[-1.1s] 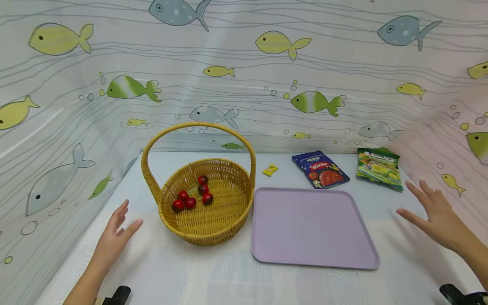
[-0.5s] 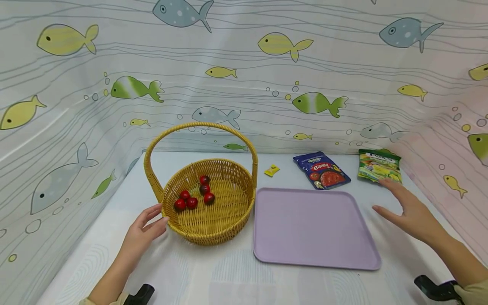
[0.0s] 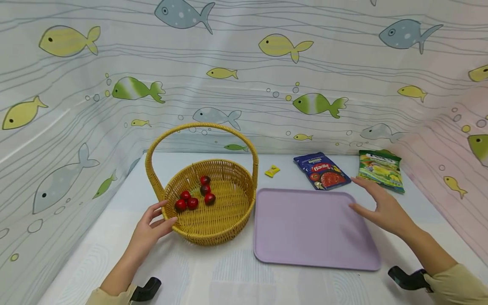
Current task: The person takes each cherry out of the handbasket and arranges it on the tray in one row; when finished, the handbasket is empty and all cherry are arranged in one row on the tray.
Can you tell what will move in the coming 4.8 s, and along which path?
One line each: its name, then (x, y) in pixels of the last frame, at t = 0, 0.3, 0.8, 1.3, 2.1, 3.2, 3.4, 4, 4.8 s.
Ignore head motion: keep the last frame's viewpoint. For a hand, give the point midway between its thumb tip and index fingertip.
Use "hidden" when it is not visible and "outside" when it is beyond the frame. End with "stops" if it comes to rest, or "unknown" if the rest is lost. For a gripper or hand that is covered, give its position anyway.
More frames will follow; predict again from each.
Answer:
right hand: (347, 193) (332, 192) (309, 194) (288, 193) (254, 196) (200, 188) (195, 188) (199, 196) (204, 203)

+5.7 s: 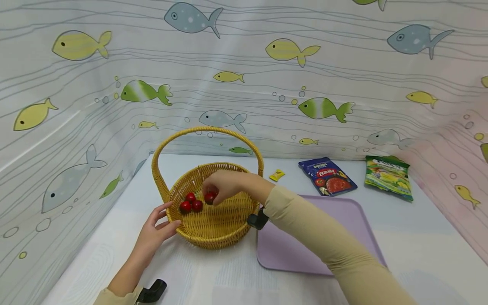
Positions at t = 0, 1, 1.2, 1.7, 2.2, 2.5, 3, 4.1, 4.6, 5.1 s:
red cherry: (210, 197) (253, 205) (260, 207) (277, 211) (280, 218) stops
right hand: (205, 203) (246, 210) (255, 212) (270, 215) (275, 221) (273, 222) (272, 220) (247, 205) (224, 198) (204, 186)

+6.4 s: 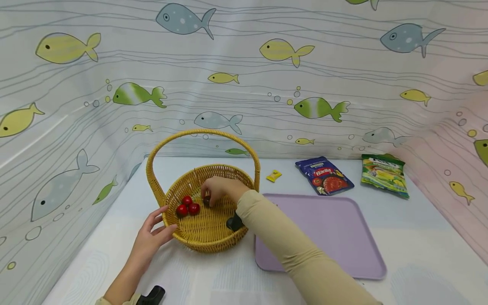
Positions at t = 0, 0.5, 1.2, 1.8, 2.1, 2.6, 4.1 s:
dark red cherry: (207, 200) (201, 197) (227, 213) (259, 218) (276, 219) (291, 219) (290, 218)
right hand: (200, 203) (195, 199) (221, 216) (253, 223) (271, 223) (287, 222) (278, 208)

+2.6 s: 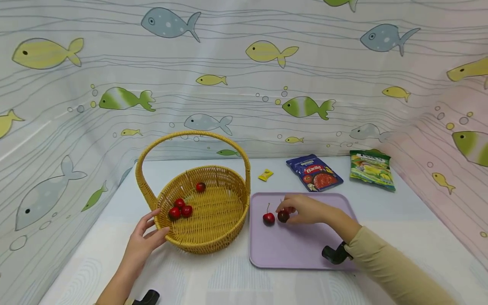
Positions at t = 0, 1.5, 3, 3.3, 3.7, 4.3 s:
red cherry: (201, 187) (201, 187) (201, 187) (201, 187) (200, 187) (200, 205)
right hand: (279, 220) (270, 206) (192, 195) (194, 189) (195, 187) (194, 204)

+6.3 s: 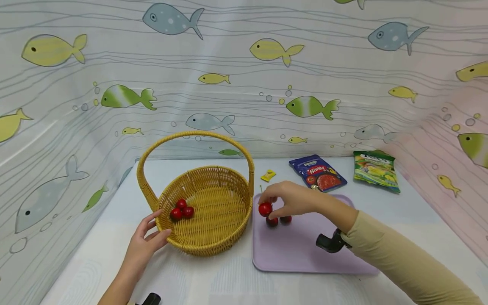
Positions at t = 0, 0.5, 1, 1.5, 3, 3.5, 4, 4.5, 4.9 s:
red cherry: (265, 209) (296, 219) (301, 217) stops
right hand: (260, 214) (292, 223) (297, 221) (297, 220) (252, 206) (225, 211) (199, 211) (181, 208) (181, 210)

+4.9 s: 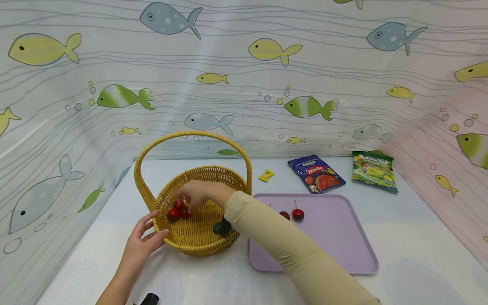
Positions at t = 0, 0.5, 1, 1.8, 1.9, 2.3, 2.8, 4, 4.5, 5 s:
red cherry: (186, 213) (186, 212) (186, 205) (206, 205) (211, 205) (231, 209) (260, 209) (314, 216) stops
right hand: (179, 210) (180, 215) (180, 211) (201, 208) (207, 209) (226, 213) (254, 213) (310, 219) (308, 221) (310, 217)

